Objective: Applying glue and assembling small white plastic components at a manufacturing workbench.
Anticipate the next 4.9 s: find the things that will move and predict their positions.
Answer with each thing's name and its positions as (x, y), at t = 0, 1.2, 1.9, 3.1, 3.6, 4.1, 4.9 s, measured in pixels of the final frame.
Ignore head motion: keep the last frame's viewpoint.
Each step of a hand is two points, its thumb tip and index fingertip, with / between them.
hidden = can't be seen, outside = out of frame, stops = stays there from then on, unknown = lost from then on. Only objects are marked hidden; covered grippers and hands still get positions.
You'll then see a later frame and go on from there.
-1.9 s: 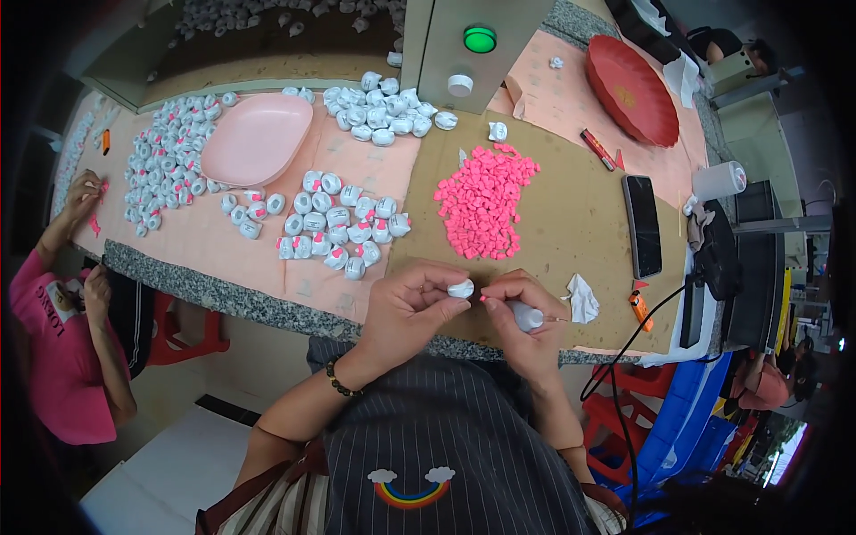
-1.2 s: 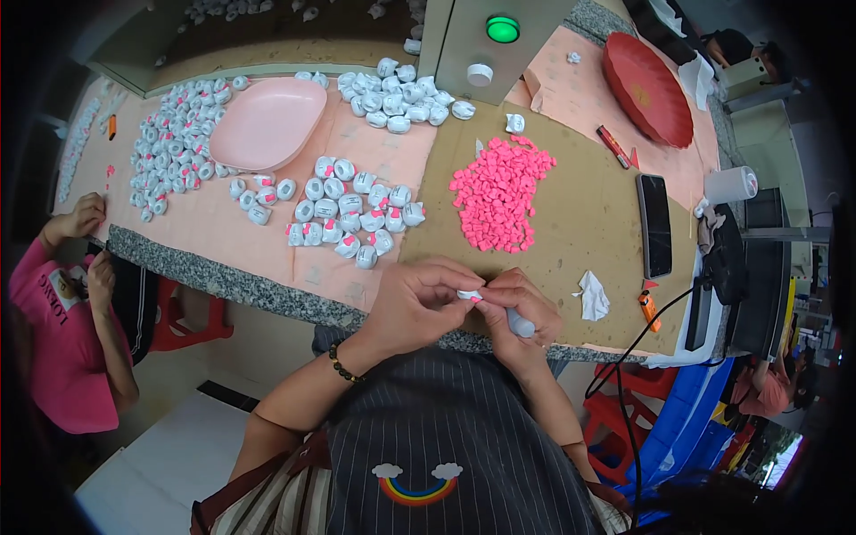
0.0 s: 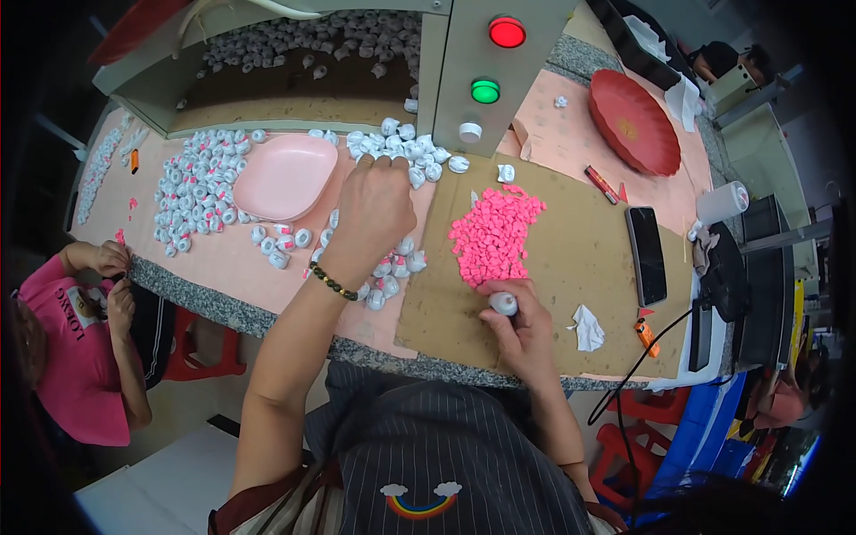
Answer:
small translucent glue bottle: (503, 304) (529, 357) (548, 339) (513, 361) (504, 373) (501, 349) (527, 338)
white plastic component: hidden (469, 319) (460, 324) (465, 343) (459, 349) hidden hidden
left hand: (399, 192)/(397, 180) (474, 332)/(469, 296) (462, 338)/(459, 309) (464, 351)/(472, 332) (458, 357)/(471, 341) (430, 297)/(437, 285) (454, 290)/(460, 268)
right hand: (490, 315)/(488, 291) (507, 366)/(532, 344) (524, 345)/(537, 329) (478, 347)/(483, 341) (475, 352)/(474, 348) (477, 350)/(485, 323) (516, 349)/(523, 326)

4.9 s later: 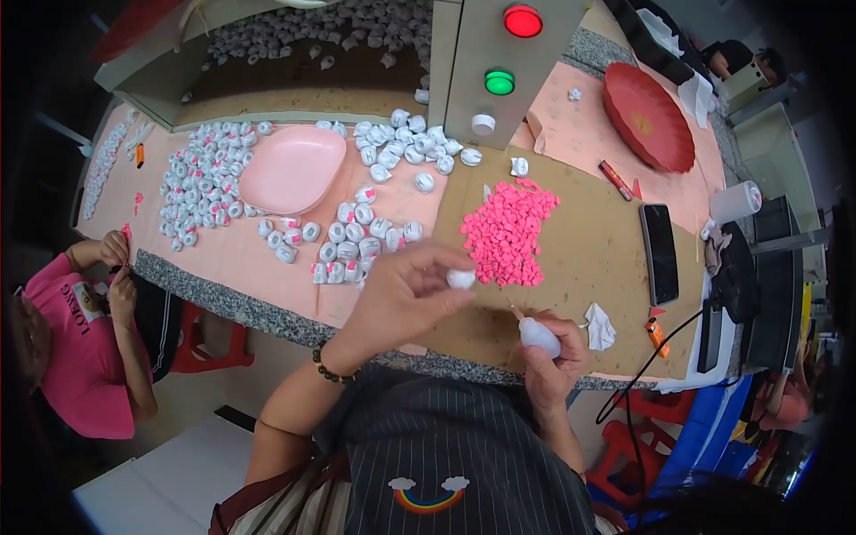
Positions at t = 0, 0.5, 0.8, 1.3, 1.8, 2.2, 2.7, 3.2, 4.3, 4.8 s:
small translucent glue bottle: (538, 336) (539, 363) (536, 362) (536, 361) (581, 338) (547, 312) (547, 318) (556, 344) (544, 353) (574, 346)
white plastic component: (460, 278) (478, 318) (479, 317) (479, 317) (476, 316) (475, 313) (477, 310) (491, 312) (497, 325) (503, 326)
tiny pink plastic piece: hidden hidden hidden hidden hidden hidden hidden (516, 325) (504, 331) (537, 322)
left hand: (463, 286)/(470, 264) (480, 328)/(482, 306) (480, 329)/(483, 307) (480, 329)/(484, 306) (478, 330)/(480, 307) (477, 327)/(478, 302) (479, 324)/(481, 299) (491, 326)/(495, 303) (495, 335)/(504, 315) (505, 336)/(514, 314)
right hand: (526, 347)/(534, 323) (517, 367)/(545, 348) (516, 366)/(541, 348) (519, 365)/(543, 347) (554, 325)/(572, 319) (542, 287)/(543, 282) (552, 295)/(551, 288) (522, 327)/(529, 323) (514, 332)/(517, 330) (544, 324)/(546, 313)

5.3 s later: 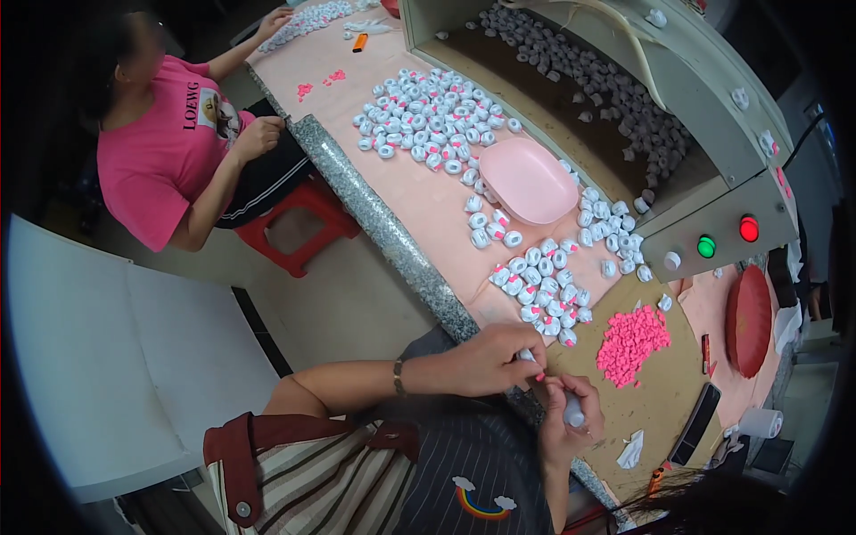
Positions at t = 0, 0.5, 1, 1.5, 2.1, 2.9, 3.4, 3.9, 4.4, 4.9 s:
small translucent glue bottle: (572, 412) (562, 406) (489, 344) (516, 267) (575, 421) (578, 418) (578, 424) (596, 418) (599, 441) (634, 410)
white plastic component: (527, 356) (478, 272) (407, 300) (436, 319) (384, 83) (387, 83) (386, 86) (521, 293) (577, 388) (577, 387)
tiny pink plastic piece: (540, 377) (516, 343) hidden hidden hidden hidden hidden hidden hidden hidden
left hand: (534, 366)/(537, 359) (485, 279)/(493, 262) (399, 292)/(417, 289) (436, 327)/(449, 313) (391, 84)/(390, 75) (394, 87)/(390, 78) (396, 90)/(388, 80) (516, 305)/(530, 276) (572, 399)/(585, 383) (570, 397)/(584, 380)
right hand: (557, 385)/(565, 381) (544, 380)/(550, 375) (488, 338)/(490, 330) (478, 256)/(481, 252) (560, 402)/(561, 399) (560, 396)/(558, 402) (553, 403)/(562, 405) (578, 415)/(596, 399) (586, 442)/(602, 432) (629, 396)/(637, 395)

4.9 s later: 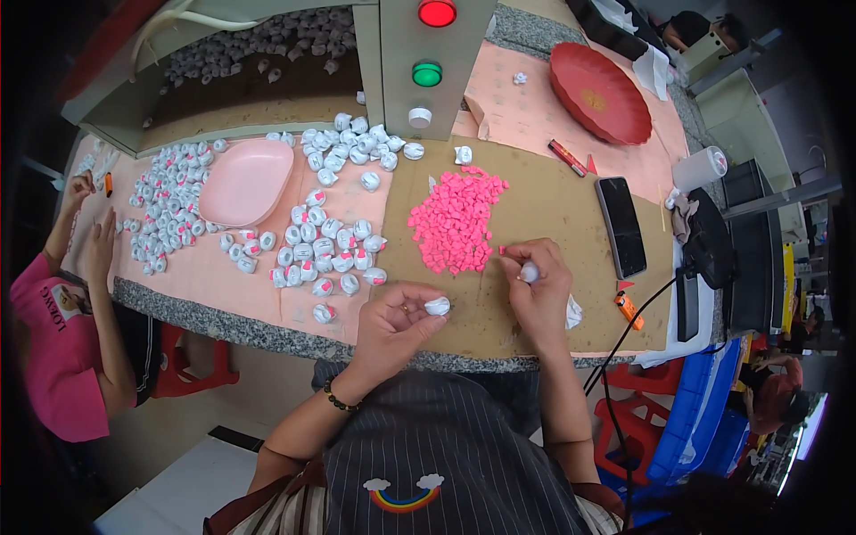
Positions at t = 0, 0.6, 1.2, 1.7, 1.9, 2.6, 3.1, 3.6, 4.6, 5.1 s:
small translucent glue bottle: (528, 273) (515, 298) (499, 331) (500, 338) (500, 348) (499, 363) (501, 351) (500, 348) (492, 315) (474, 274)
white plastic component: (437, 306) (437, 301) (445, 313) (450, 323) (451, 331) (448, 336) (449, 332) (448, 328) (387, 240) (359, 199)
white plastic component: (370, 181) (370, 181) (370, 181) (370, 181) (370, 181) (370, 181) (370, 181) (370, 181) (370, 181) (381, 210)
tiny pink plastic piece: (503, 250) (482, 283) (459, 321) (457, 329) (458, 336) (458, 342) (459, 336) (458, 332) hidden hidden
left hand: (439, 320)/(439, 295) (440, 314)/(441, 291) (446, 324)/(450, 302) (448, 331)/(457, 315) (449, 334)/(458, 321) (451, 347)/(462, 328) (452, 342)/(463, 325) (449, 338)/(461, 317) (356, 218)/(354, 204) (381, 220)/(384, 206)
right hand: (511, 265)/(516, 258) (488, 294)/(489, 288) (467, 326)/(471, 324) (466, 329)/(472, 324) (461, 333)/(465, 323) (458, 343)/(466, 333) (462, 336)/(466, 331) (466, 331)/(465, 326) (471, 324)/(483, 296) (460, 288)/(458, 266)

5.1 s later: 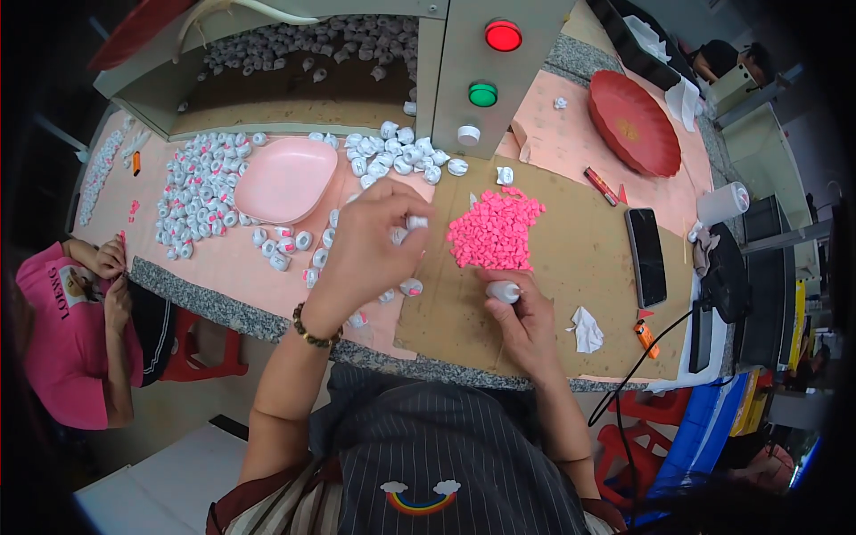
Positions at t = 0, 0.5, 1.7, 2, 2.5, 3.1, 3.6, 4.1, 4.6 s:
small translucent glue bottle: (503, 292) (543, 363) (528, 366) (528, 366) (525, 364) (560, 349) (527, 317) (578, 343) (500, 368)
white plastic component: (417, 222) (465, 323) stops
crumpled white tissue: (586, 330) (586, 330) (586, 330) (586, 330) (586, 330) (586, 330) (586, 330) (582, 322) (467, 333)
left hand: (417, 232)/(420, 218) (466, 336)/(467, 317) (465, 338)/(468, 321) (464, 338)/(468, 319) (465, 339)/(467, 315) (459, 336)/(457, 327) (458, 331)/(443, 304) (461, 336)/(450, 302) (468, 345)/(472, 309)
right hand: (488, 305)/(488, 283) (518, 370)/(544, 348) (506, 372)/(533, 351) (507, 372)/(531, 352) (504, 371)/(530, 351) (530, 337)/(544, 331) (523, 302)/(523, 296) (581, 341)/(577, 320) (481, 346)/(485, 340)

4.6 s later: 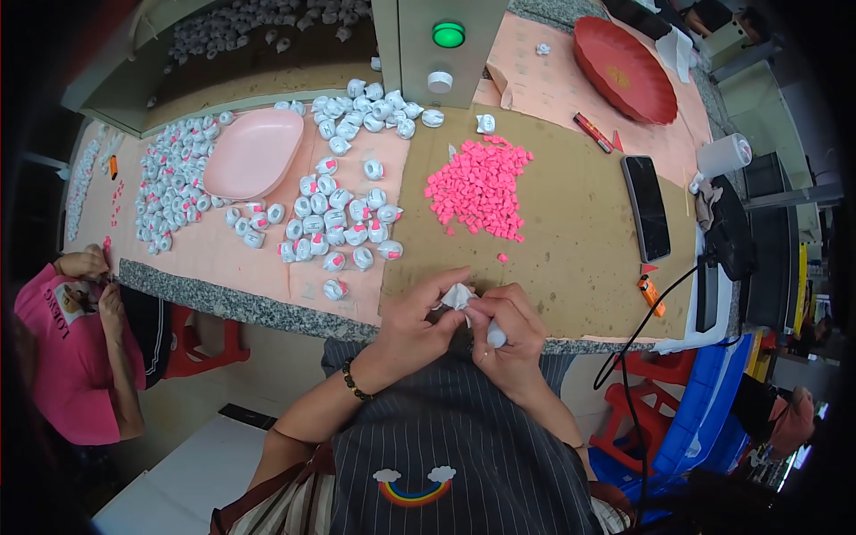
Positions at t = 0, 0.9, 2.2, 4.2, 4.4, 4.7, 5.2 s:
small translucent glue bottle: (496, 333) (514, 284) (506, 324) (508, 259) stops
tiny pink plastic piece: (502, 258) hidden (463, 301) hidden hidden hidden hidden
crumpled white tissue: (457, 297) (562, 276) stops
slim red rectangular box: (593, 132) (593, 132) hidden (590, 211) (581, 216) (615, 208) (615, 208)
left hand: (461, 309)/(463, 270) (455, 297)/(461, 285) (455, 308)/(464, 293) (520, 275)/(523, 251) stops
right hand: (474, 310)/(477, 303) (509, 264)/(509, 256) (468, 301)/(471, 298) (576, 224)/(572, 201) (570, 229)/(570, 205) (609, 226)/(635, 199) (639, 296)/(651, 278)

